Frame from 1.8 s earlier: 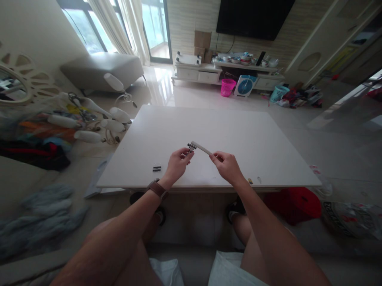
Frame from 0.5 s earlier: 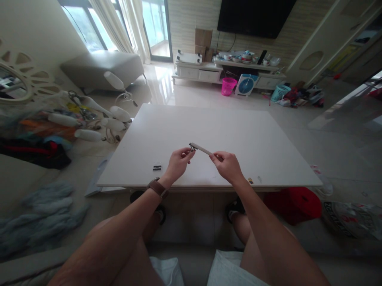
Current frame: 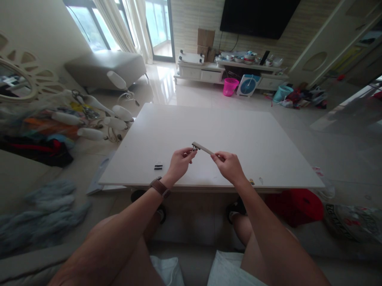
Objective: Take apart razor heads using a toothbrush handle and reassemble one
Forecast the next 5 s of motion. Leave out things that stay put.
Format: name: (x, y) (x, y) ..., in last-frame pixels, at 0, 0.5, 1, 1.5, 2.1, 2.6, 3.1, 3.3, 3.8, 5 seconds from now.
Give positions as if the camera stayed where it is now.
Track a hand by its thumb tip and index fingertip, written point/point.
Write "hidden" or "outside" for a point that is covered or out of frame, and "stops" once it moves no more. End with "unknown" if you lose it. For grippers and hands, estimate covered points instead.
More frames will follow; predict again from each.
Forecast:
black and silver razor: (192, 150) (189, 147) (189, 147) (190, 148) (192, 149) (185, 144) stops
pale toothbrush with dark bristles: (206, 150) (207, 150) (208, 149) (208, 150) (206, 149) (206, 153) (233, 154) (243, 160) (241, 162) (245, 162)
left hand: (198, 151)/(198, 153) (194, 148)/(194, 148) (194, 147)/(194, 148) (195, 149)/(195, 150) (197, 150)/(197, 151) (189, 144)/(189, 147) (190, 145)/(192, 148) (193, 145)/(194, 147) (189, 145)/(191, 146) (190, 145)/(192, 146)
right hand: (212, 155)/(212, 160) (213, 155)/(213, 160) (215, 155)/(215, 159) (213, 156)/(214, 161) (212, 156)/(213, 161) (214, 158)/(214, 162) (238, 161)/(238, 161) (247, 164)/(247, 164) (245, 170)/(246, 169) (248, 171)/(248, 170)

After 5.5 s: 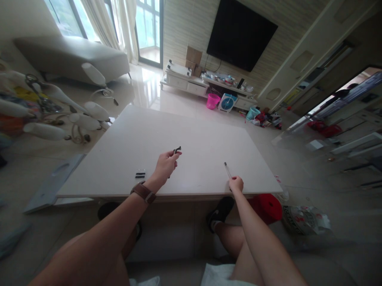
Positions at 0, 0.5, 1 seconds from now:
right hand: (231, 180)/(231, 179) (232, 181)/(232, 179) (227, 171)/(228, 173)

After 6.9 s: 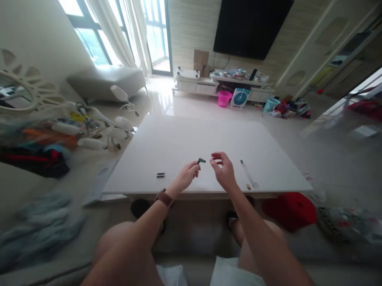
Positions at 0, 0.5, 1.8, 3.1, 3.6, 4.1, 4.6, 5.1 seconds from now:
left hand: (199, 166)/(200, 172) (203, 164)/(201, 170) (207, 167)/(206, 166) stops
right hand: (213, 159)/(213, 156) (204, 162)/(203, 161) (209, 166)/(206, 163) stops

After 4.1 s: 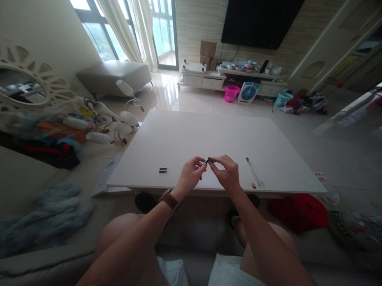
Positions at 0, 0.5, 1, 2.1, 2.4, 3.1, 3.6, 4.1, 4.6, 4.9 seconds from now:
black and silver razor: (206, 162) (206, 163) (205, 162) (204, 161) (206, 159) (208, 163) (209, 164) (210, 164) (203, 169) (203, 170)
left hand: (208, 164)/(206, 163) (209, 164)/(206, 163) (208, 164)/(206, 164) (205, 161)/(205, 166) (210, 162)/(208, 163) (211, 165)/(212, 167) (209, 164)/(209, 173) (211, 165)/(210, 173) (203, 160)/(202, 173) (198, 155)/(199, 174)
right hand: (211, 162)/(208, 160) (211, 162)/(207, 159) (210, 163)/(207, 159) (209, 163)/(208, 157) (214, 157)/(211, 156) (215, 158)/(217, 158) (213, 159)/(215, 158) (215, 158)/(215, 159) (215, 159)/(216, 155) (217, 157)/(214, 159)

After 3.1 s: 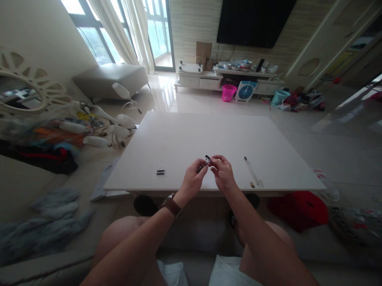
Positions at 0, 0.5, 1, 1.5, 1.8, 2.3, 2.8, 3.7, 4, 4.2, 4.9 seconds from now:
black and silver razor: (205, 163) (205, 164) (206, 164) (199, 170) (199, 171) (198, 171) (198, 170) (203, 175) stops
left hand: (208, 165)/(208, 167) (206, 164)/(206, 173) (207, 165)/(207, 174) (199, 160)/(198, 174) (193, 156)/(195, 174) (195, 159)/(194, 176) (195, 159)/(194, 176) (206, 166)/(200, 180) stops
right hand: (212, 158)/(214, 158) (209, 159)/(212, 158) (211, 158)/(212, 159) (211, 159)/(213, 155) (213, 157)/(210, 159) (215, 156)/(213, 157) (211, 160)/(214, 162) (209, 164)/(211, 164) (209, 164)/(212, 165) (209, 164)/(211, 165) (207, 170)/(208, 163)

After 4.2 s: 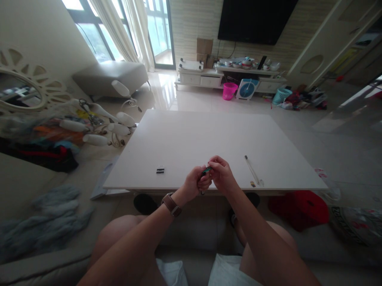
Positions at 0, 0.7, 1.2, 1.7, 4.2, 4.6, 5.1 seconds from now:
black and silver razor: (204, 175) (202, 174) (202, 174) (204, 171) (202, 171) (204, 160) (196, 158)
left hand: (206, 167)/(201, 180) (204, 165)/(199, 180) (204, 165)/(200, 179) (202, 161)/(203, 177) (202, 162)/(208, 169) (204, 159)/(208, 168) (197, 159)/(197, 167)

